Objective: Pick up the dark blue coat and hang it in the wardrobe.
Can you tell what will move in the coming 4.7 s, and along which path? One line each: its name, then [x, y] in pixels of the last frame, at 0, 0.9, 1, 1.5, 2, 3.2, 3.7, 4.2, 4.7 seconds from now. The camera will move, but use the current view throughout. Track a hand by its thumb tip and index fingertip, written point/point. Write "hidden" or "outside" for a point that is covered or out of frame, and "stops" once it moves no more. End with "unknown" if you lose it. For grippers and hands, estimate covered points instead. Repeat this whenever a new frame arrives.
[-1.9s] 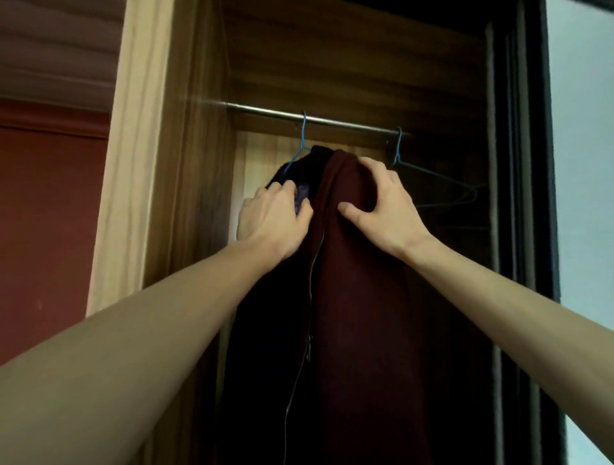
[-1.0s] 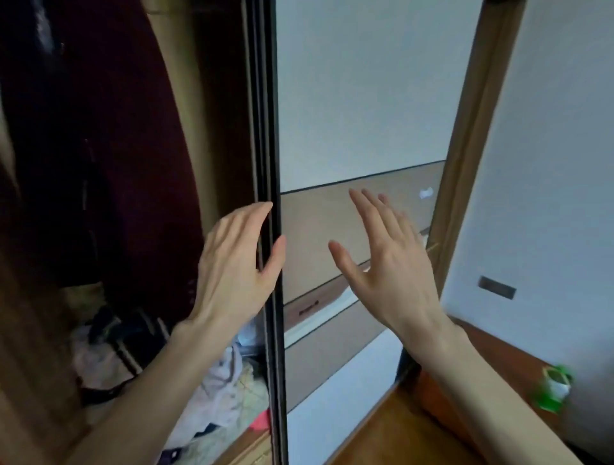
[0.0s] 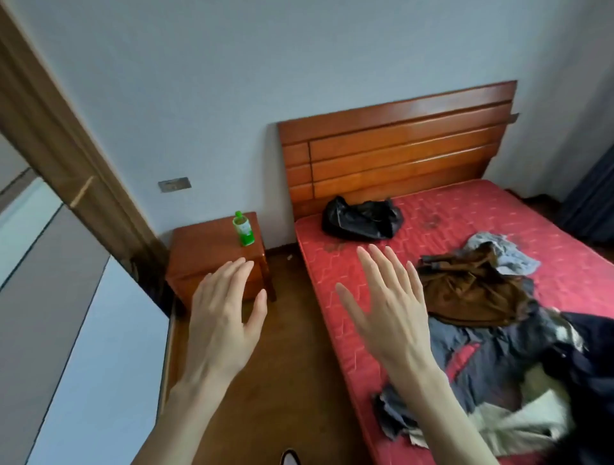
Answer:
dark blue coat: [585, 383] [585, 383] [585, 383] [585, 383] [585, 383] outside outside outside outside
left hand: [264, 294]/[252, 263] [437, 268]/[446, 251] [464, 281]/[474, 264] outside outside [572, 454]/[581, 464] [608, 460]/outside outside outside
right hand: [343, 284]/[365, 250] [523, 323]/[573, 325] [556, 347]/[611, 351] outside outside outside outside outside outside

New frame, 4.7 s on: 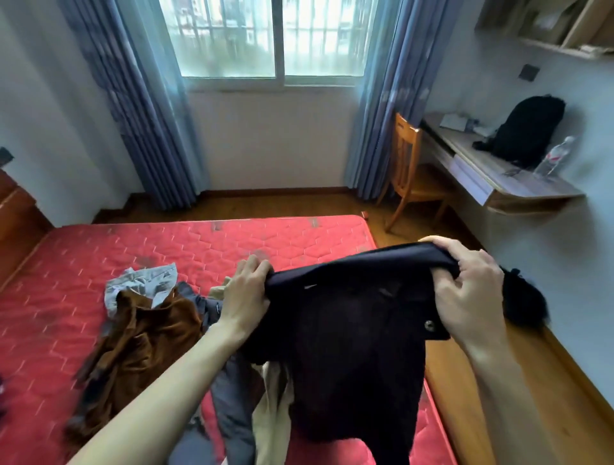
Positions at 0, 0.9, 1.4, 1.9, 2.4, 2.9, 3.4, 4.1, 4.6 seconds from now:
dark blue coat: [345, 340] [314, 327] [279, 349] [269, 339] [260, 364] [234, 393] outside hidden hidden
left hand: [257, 298]/[266, 281] [278, 239]/[285, 220] [256, 239]/[263, 221] [221, 273]/[205, 245] [183, 273]/[176, 285] [9, 389]/[7, 388] unknown
right hand: [443, 269]/[423, 241] [406, 310]/[394, 299] [292, 300]/[288, 277] [315, 260]/[309, 259] [307, 267]/[321, 268] [242, 248]/[267, 257] unknown

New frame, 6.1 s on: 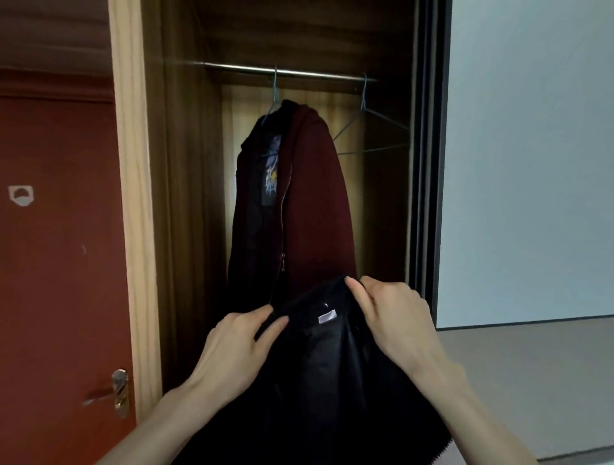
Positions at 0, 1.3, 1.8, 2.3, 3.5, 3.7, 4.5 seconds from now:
dark blue coat: [321, 388] [367, 346] [380, 340] [386, 294] [344, 259] [337, 267] [306, 344]
blue wire hanger: [365, 130] [365, 130] [365, 130] [365, 130] [363, 111] [357, 129] [422, 241]
left hand: [289, 319]/[282, 334] [330, 276]/[325, 295] [342, 268]/[336, 286] [352, 204]/[341, 225] [342, 190]/[334, 207] [337, 193]/[330, 209] [316, 216]/[307, 239]
right hand: [347, 280]/[371, 307] [386, 271]/[402, 287] [402, 269]/[422, 285] [404, 223]/[420, 241] [390, 115]/[383, 119] [381, 140]/[380, 149] [414, 196]/[406, 220]

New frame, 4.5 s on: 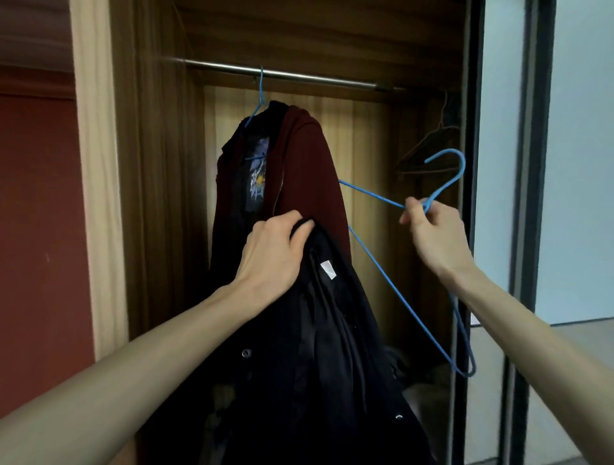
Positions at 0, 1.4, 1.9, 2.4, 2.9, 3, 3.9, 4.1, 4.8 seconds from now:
dark blue coat: [302, 360] outside outside outside outside outside outside outside outside
blue wire hanger: [417, 244] [417, 457] outside [425, 407] [385, 392] [374, 396] [353, 384] [391, 382] [388, 401]
left hand: [310, 219]/[301, 244] [369, 354]/[345, 358] [395, 342]/[345, 393] [370, 307]/[328, 359] [336, 302]/[302, 362] [343, 316]/[313, 361] [325, 360]/[285, 384] [364, 367]/[317, 405] [354, 413]/[331, 386]
right hand: [410, 198]/[403, 223] [392, 363]/[390, 416] [432, 377]/[434, 434] outside outside outside [474, 393]/[498, 392] [460, 381]/[500, 388] [470, 406]/[480, 399]

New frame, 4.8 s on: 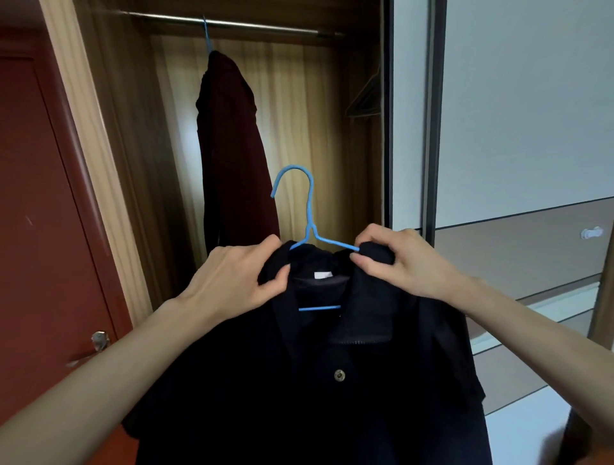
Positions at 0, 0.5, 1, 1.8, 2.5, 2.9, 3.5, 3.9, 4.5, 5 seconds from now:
dark blue coat: [317, 364] [326, 376] [341, 370] [356, 366] [375, 346] [411, 282] [363, 202] [342, 180] [319, 136] [304, 126]
blue wire hanger: [314, 267] [307, 273] [328, 275] [345, 273] [368, 247] [397, 195] [350, 133] [320, 102] [297, 57] [283, 45]
left hand: [287, 266]/[276, 258] [297, 250]/[286, 255] [310, 258]/[303, 261] [323, 275]/[316, 255] [360, 219]/[350, 220] [383, 171]/[368, 186] [321, 124]/[317, 131] [296, 127]/[279, 128] [294, 74]/[288, 72] [284, 58]/[276, 59]
right hand: [354, 257]/[362, 254] [376, 274]/[365, 250] [368, 254]/[390, 265] [365, 254]/[377, 262] [401, 242]/[393, 228] [432, 183]/[434, 190] [373, 125]/[372, 121] [337, 89]/[341, 81] [311, 54]/[316, 46] [292, 50]/[295, 46]

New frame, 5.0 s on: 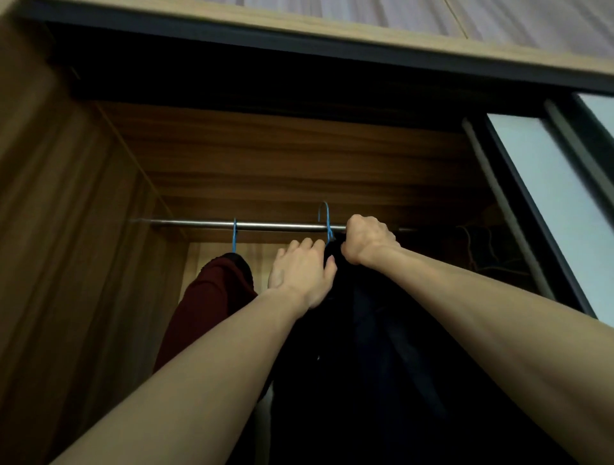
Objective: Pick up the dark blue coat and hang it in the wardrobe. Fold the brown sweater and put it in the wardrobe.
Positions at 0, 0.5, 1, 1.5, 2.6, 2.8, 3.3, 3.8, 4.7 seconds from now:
dark blue coat: [369, 364] [351, 379] [363, 427] outside outside outside hidden hidden hidden
blue wire hanger: [329, 240] [327, 278] [321, 280] [317, 291] hidden hidden hidden hidden hidden
left hand: [331, 255]/[320, 258] [313, 268]/[303, 268] [311, 294]/[308, 287] [329, 389]/[320, 347] unknown
right hand: [343, 245]/[347, 241] [340, 271]/[348, 266] [331, 288]/[344, 263] [378, 411]/[392, 329] unknown

